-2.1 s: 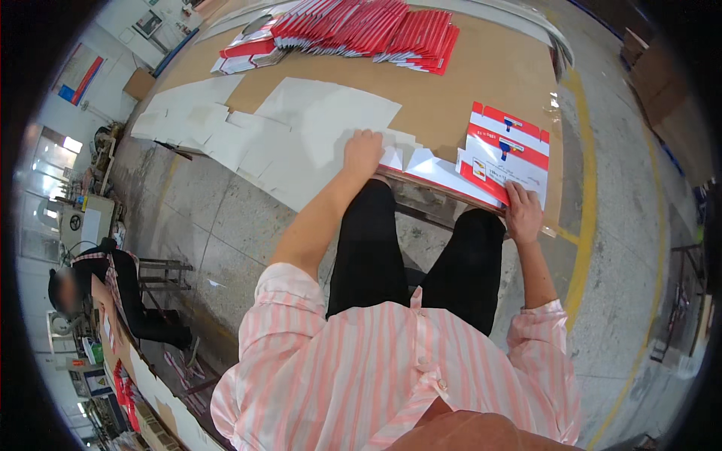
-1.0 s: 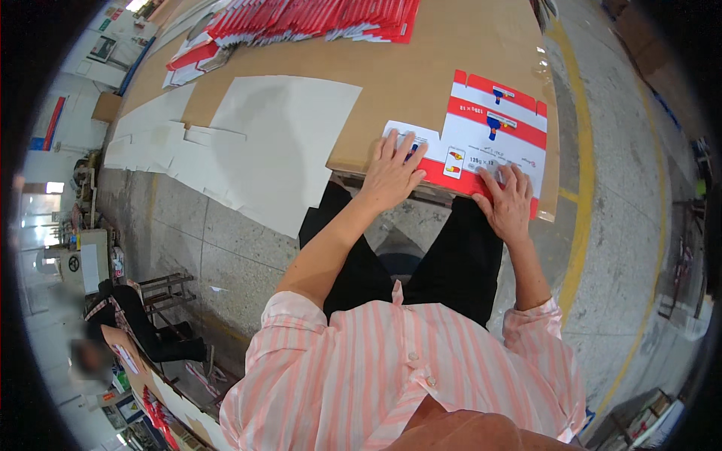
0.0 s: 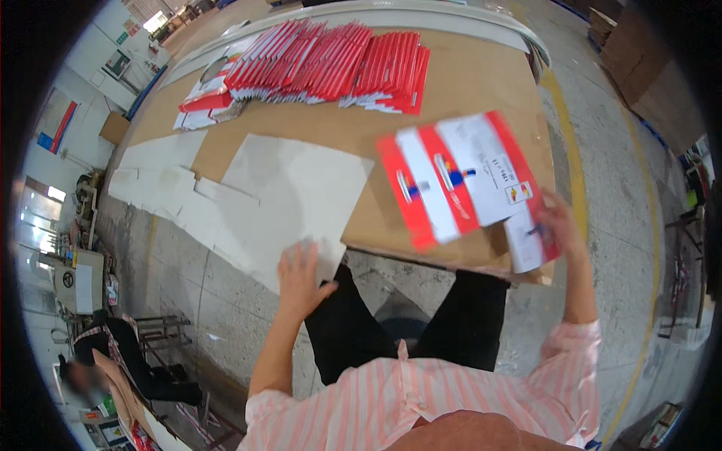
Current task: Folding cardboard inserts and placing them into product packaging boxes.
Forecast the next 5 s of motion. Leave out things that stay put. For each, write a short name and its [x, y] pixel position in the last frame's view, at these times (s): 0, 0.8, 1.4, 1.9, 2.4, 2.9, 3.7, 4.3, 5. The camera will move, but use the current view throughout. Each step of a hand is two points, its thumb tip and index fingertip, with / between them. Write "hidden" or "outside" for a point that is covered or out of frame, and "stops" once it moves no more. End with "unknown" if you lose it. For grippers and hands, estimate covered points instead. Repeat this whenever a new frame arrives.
red and white cardboard box blank: [468, 180] [426, 86] stops
red and white cardboard box blank: [291, 205] [291, 217] [463, 225] [484, 221] [481, 218] [530, 230] [455, 208] [473, 213] [472, 219]
left hand: [334, 286]/[318, 248] [304, 278]/[303, 267] [364, 264]/[372, 245] [400, 242]/[396, 237] [446, 248]/[452, 237] [460, 256]/[468, 242] [381, 227]/[368, 209] [345, 251]/[352, 228] [386, 246]/[383, 234]
right hand: [533, 217]/[531, 195] [458, 137]/[459, 116] [525, 280]/[529, 274] [531, 287]/[528, 271] [515, 251]/[538, 231] [542, 244]/[576, 230] [481, 251]/[476, 227] [503, 260]/[497, 234] [482, 266]/[487, 238]

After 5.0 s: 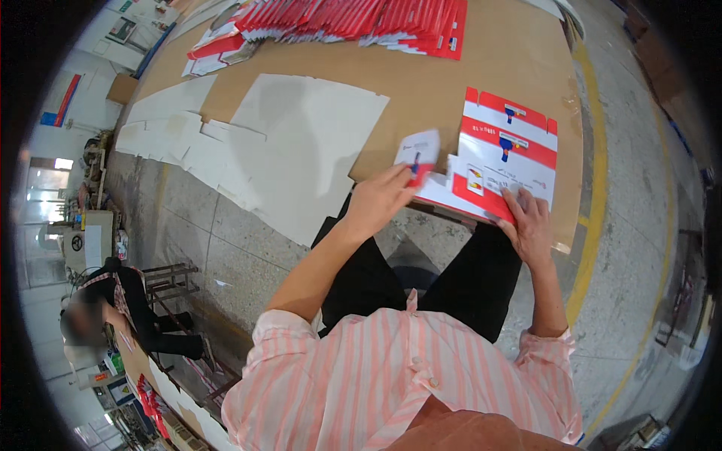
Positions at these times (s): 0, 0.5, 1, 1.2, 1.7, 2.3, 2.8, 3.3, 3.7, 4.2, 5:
red and white cardboard box blank: [496, 167] [498, 165] [505, 186] [492, 126] [482, 43] [461, 31] stops
red and white cardboard box blank: [302, 147] [302, 147] [302, 147] [302, 147] [302, 147] [384, 115] [497, 173] [497, 156] [496, 161] [486, 141] [473, 156]
left hand: [403, 186]/[401, 173] [438, 201]/[438, 171] [457, 220]/[465, 199] [358, 228]/[354, 188] [317, 252]/[313, 212] [361, 226]/[373, 215] [382, 201]/[373, 190] [437, 200]/[437, 189] [390, 184]/[394, 171] [473, 216]/[485, 201] [375, 177]/[360, 170]
right hand: [502, 220]/[510, 191] [491, 222]/[504, 193] [467, 252]/[467, 242] [539, 216]/[537, 194] [512, 54]/[515, 49] [422, 207]/[401, 200] [525, 255]/[528, 244] [519, 209]/[536, 185] [526, 231]/[539, 221] [499, 195]/[505, 168] [492, 203]/[488, 173]

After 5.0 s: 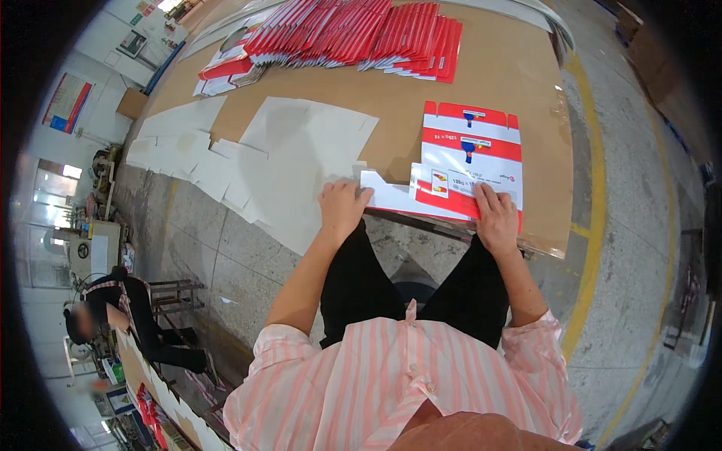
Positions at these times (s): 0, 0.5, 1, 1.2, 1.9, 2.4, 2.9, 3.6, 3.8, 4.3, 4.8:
red and white cardboard box blank: [463, 169] [483, 174] [486, 175] [479, 178] [481, 171] [484, 142] [452, 63] [446, 50] stops
red and white cardboard box blank: [299, 163] [299, 163] [299, 163] [299, 163] [299, 163] [299, 163] [299, 163] [378, 170] [399, 194] [456, 162] [501, 184]
left hand: [372, 195]/[358, 188] [351, 201]/[358, 180] [342, 175]/[353, 182] [389, 198]/[386, 190] [431, 206]/[438, 181] [377, 241]/[372, 203] [306, 272]/[299, 236] [403, 251]/[406, 236] [430, 270]/[437, 261] [438, 251]/[435, 212] [404, 210]/[403, 200]
right hand: [484, 214]/[478, 186] [502, 225]/[500, 198] [506, 227]/[504, 199] [489, 230]/[491, 203] [474, 233]/[486, 205] [517, 228]/[513, 215] [487, 74]/[487, 70] [449, 234]/[442, 221] [487, 211]/[488, 204] [546, 201]/[546, 195] [559, 245]/[561, 240]

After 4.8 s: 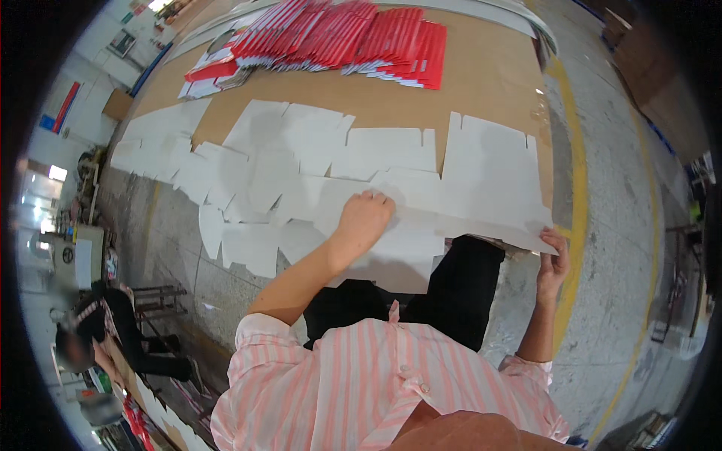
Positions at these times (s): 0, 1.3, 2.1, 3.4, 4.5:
red and white cardboard box blank: [483, 186] [495, 149] [458, 158] [473, 176] [468, 178]
left hand: [387, 213]/[386, 203] [441, 210]/[446, 202] [411, 212]/[412, 196] [331, 178]/[343, 182] [390, 222]/[404, 204]
right hand: [541, 245]/[544, 240] [462, 193]/[455, 151] [471, 207]/[468, 183] [496, 229]/[490, 204] [469, 238]/[477, 212]

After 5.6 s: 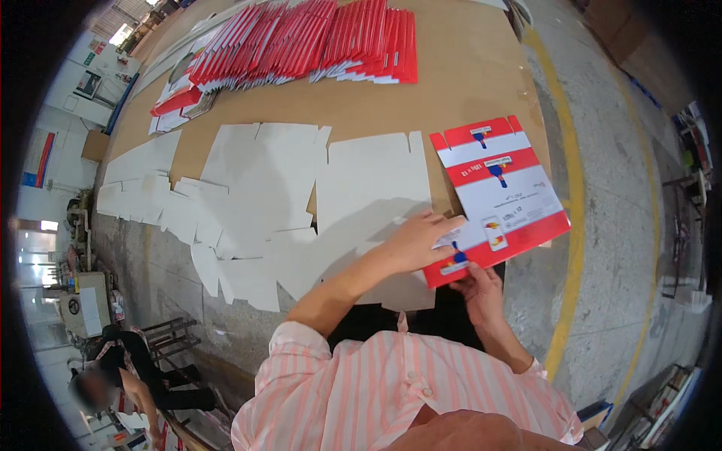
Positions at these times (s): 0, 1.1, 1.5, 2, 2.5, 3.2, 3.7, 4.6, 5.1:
red and white cardboard box blank: [499, 197] [414, 50] stops
red and white cardboard box blank: [370, 209] [362, 214] [348, 231] [358, 241] [470, 195] [492, 162] [492, 170] [436, 170] [463, 172]
left hand: [441, 249]/[448, 225] [333, 252]/[333, 229] [250, 290]/[244, 269] [232, 265]/[224, 243] [387, 221]/[382, 219] [435, 225]/[437, 221] [477, 216]/[475, 212] [361, 212]/[344, 178] [331, 203]/[323, 199]
right hand: [471, 267]/[464, 259] [426, 123]/[422, 111] [430, 271]/[406, 267] [471, 244]/[466, 236] [525, 256]/[518, 235] [474, 210]/[467, 188] [483, 198]/[515, 165] [476, 206]/[466, 182] [501, 217]/[493, 191]

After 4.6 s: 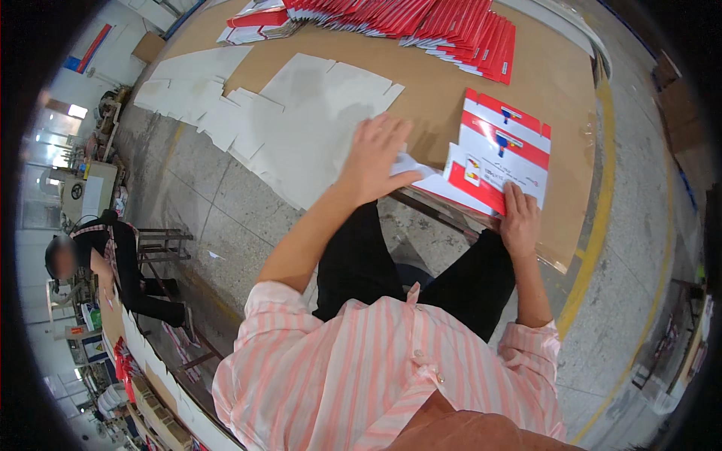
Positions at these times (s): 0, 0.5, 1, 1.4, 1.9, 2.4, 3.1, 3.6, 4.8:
red and white cardboard box blank: [494, 160] [516, 174] [525, 172] [529, 174] [526, 171] [528, 170] [538, 157] [532, 73] [476, 42]
red and white cardboard box blank: [316, 118] [316, 118] [316, 118] [316, 118] [316, 118] [316, 118] [316, 118] [316, 118] [345, 125]
left hand: [414, 172]/[410, 134] [384, 156]/[377, 150] [393, 149]/[400, 150] [436, 198]/[450, 178] [440, 204]/[458, 188] [463, 203]/[468, 175] [415, 210]/[425, 179] [323, 227]/[317, 186] [379, 189]/[378, 180]
right hand: [513, 211]/[512, 185] [531, 229]/[533, 203] [525, 227]/[531, 202] [510, 227]/[519, 205] [508, 230]/[518, 208] [502, 231]/[514, 208] [523, 246]/[523, 231] [559, 96]/[559, 90] [406, 184]/[396, 156]

